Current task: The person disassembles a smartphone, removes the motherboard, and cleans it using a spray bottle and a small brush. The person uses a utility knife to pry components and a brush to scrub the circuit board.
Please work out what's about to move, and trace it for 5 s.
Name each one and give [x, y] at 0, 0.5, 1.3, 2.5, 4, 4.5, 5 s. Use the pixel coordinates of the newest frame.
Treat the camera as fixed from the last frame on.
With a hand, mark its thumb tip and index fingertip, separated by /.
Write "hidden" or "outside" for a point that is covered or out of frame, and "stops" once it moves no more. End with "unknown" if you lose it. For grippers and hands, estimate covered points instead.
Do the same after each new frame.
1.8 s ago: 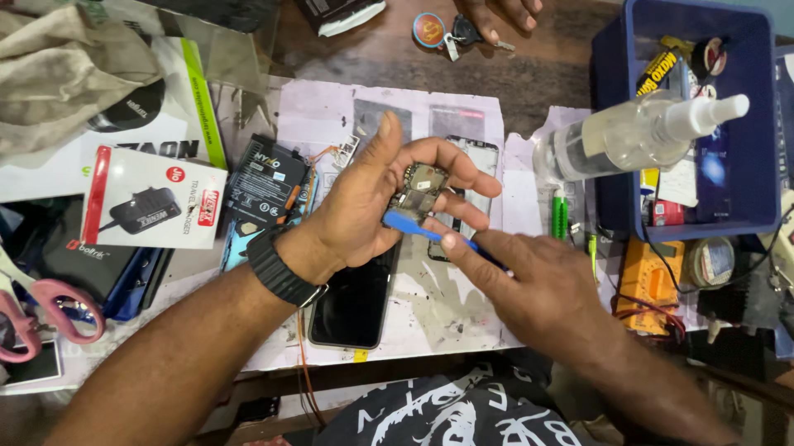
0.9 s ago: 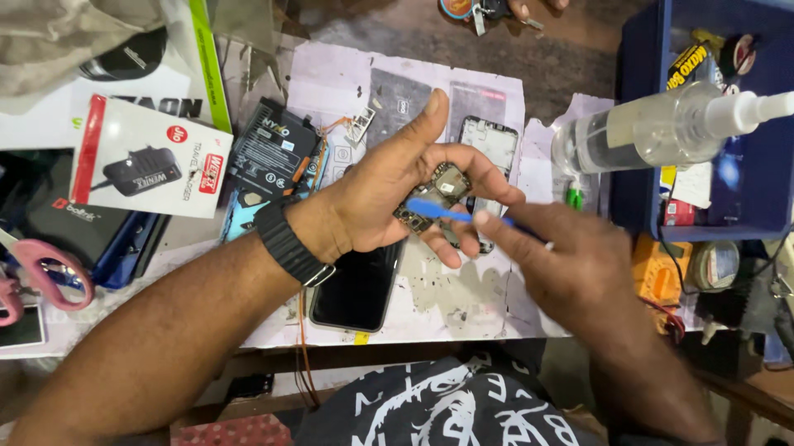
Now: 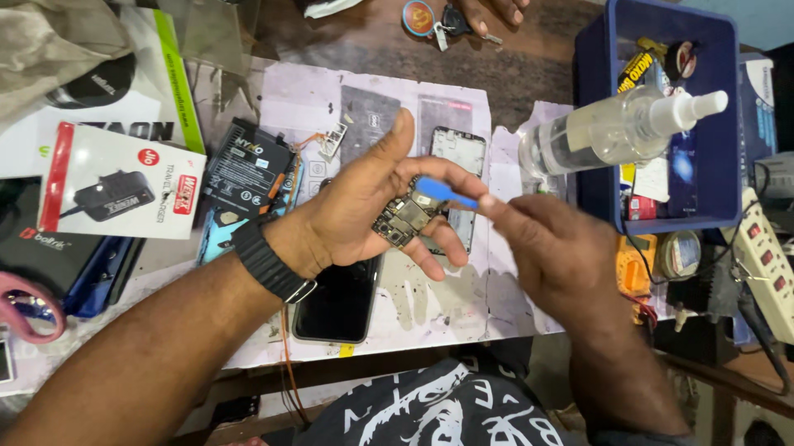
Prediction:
smartphone motherboard: [409, 212] [406, 208] [397, 185] [412, 187] [417, 204] [419, 206] [410, 203]
blue toothbrush: [486, 207] [508, 217] [459, 239] [435, 238] [504, 214] [499, 206] [499, 215]
left hand: [393, 113]/[483, 196] [389, 97]/[483, 188] [351, 100]/[452, 150] [361, 102]/[466, 168] [385, 98]/[481, 187] [391, 103]/[488, 182] [387, 97]/[485, 175]
right hand: [508, 224]/[493, 200] [518, 233]/[500, 216] [472, 269]/[457, 237] [473, 246]/[447, 223] [521, 230]/[493, 210] [526, 220]/[501, 192] [508, 238]/[489, 219]

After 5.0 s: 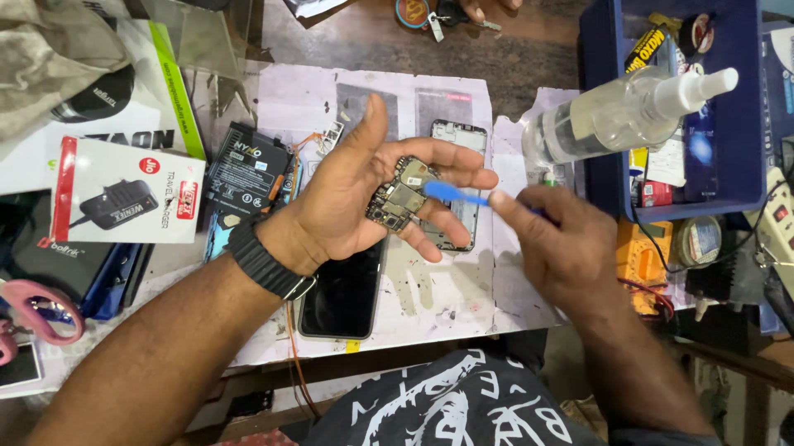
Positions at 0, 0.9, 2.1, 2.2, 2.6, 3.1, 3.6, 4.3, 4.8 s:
smartphone motherboard: [401, 195] [393, 192] [373, 157] [367, 162] [386, 166] [391, 162] [391, 163] [388, 163] [416, 187]
blue toothbrush: [496, 203] [496, 204] [434, 222] [462, 204] [524, 222] [557, 227] [536, 257] [521, 253] [448, 239]
silver phone midframe with black rim: [455, 183] [455, 183] [455, 183] [455, 183] [455, 183] [455, 183] [455, 183] [470, 179] [466, 162]
left hand: [368, 88]/[478, 163] [357, 91]/[466, 161] [299, 99]/[408, 136] [298, 103]/[403, 143] [330, 95]/[422, 111] [340, 118]/[431, 141] [333, 102]/[426, 136] [302, 107]/[424, 139] [360, 125]/[441, 159]
right hand: [507, 226]/[485, 208] [512, 216]/[488, 197] [460, 227]/[441, 205] [470, 226]/[459, 200] [517, 230]/[528, 201] [550, 236]/[564, 214] [493, 237]/[505, 214] [488, 247]/[494, 222] [406, 235]/[435, 191]

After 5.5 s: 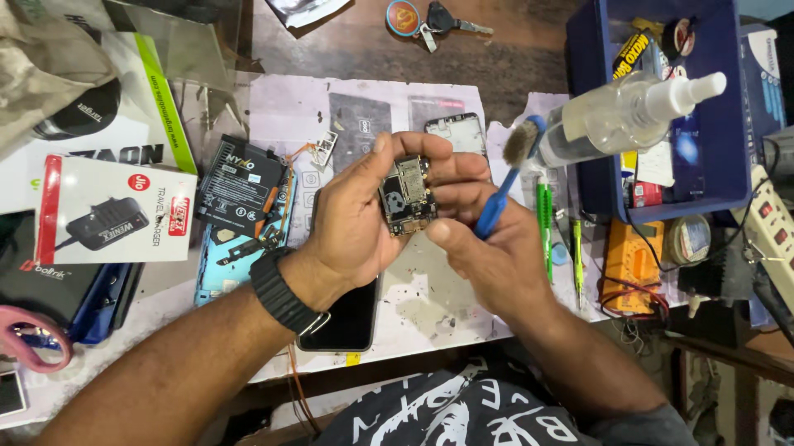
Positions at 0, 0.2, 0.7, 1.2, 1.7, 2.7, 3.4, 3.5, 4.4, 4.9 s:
smartphone motherboard: [407, 195] [400, 195] [415, 211] [410, 220] [409, 219] [405, 220] [404, 224] [404, 221] [397, 219] [397, 221]
blue toothbrush: [499, 201] [510, 209] [532, 221] hidden hidden [509, 249] [478, 235] [466, 245] [469, 243] [483, 222]
left hand: [377, 135]/[442, 151] [356, 123]/[438, 148] [385, 128]/[469, 182] [382, 139]/[466, 194] [396, 150]/[461, 173] [396, 133]/[460, 207] [393, 133]/[464, 217] [394, 131]/[461, 217] [385, 126]/[459, 212] [384, 122]/[459, 211]
right hand: [439, 226]/[439, 203] [491, 234]/[480, 199] [548, 233]/[547, 208] [582, 378]/[547, 351] [575, 371]/[542, 346] [514, 261]/[498, 222] [499, 245]/[467, 222] [496, 253]/[459, 231] [496, 252]/[460, 234] [492, 234]/[464, 222]

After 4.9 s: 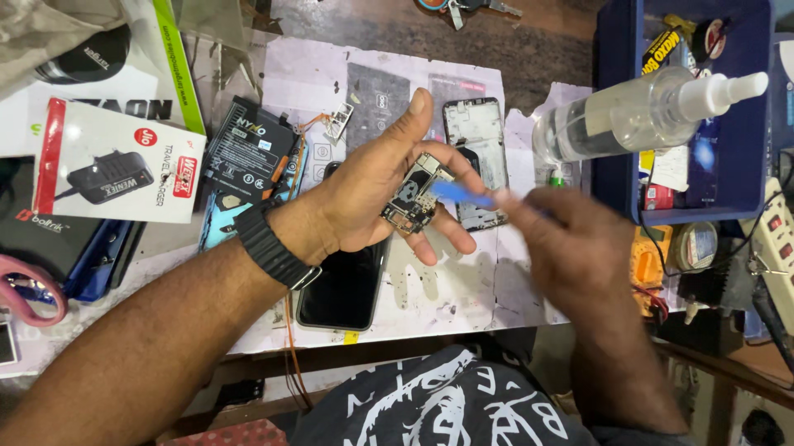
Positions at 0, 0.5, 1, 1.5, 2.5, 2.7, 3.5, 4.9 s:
blue toothbrush: [504, 203] [525, 202] [503, 225] [503, 213] [509, 214] [525, 214] [497, 216] [466, 214]
left hand: [416, 86]/[481, 189] [422, 89]/[491, 187] [417, 90]/[488, 189] [413, 92]/[488, 190] [408, 83]/[494, 185] [406, 91]/[493, 182] [402, 83]/[495, 177] [390, 80]/[484, 176]
right hand: [511, 216]/[485, 200] [528, 215]/[506, 201] [531, 221]/[501, 209] [535, 214]/[502, 201] [547, 212]/[517, 198] [546, 213]/[522, 196] [537, 211]/[506, 196] [488, 219]/[451, 205]

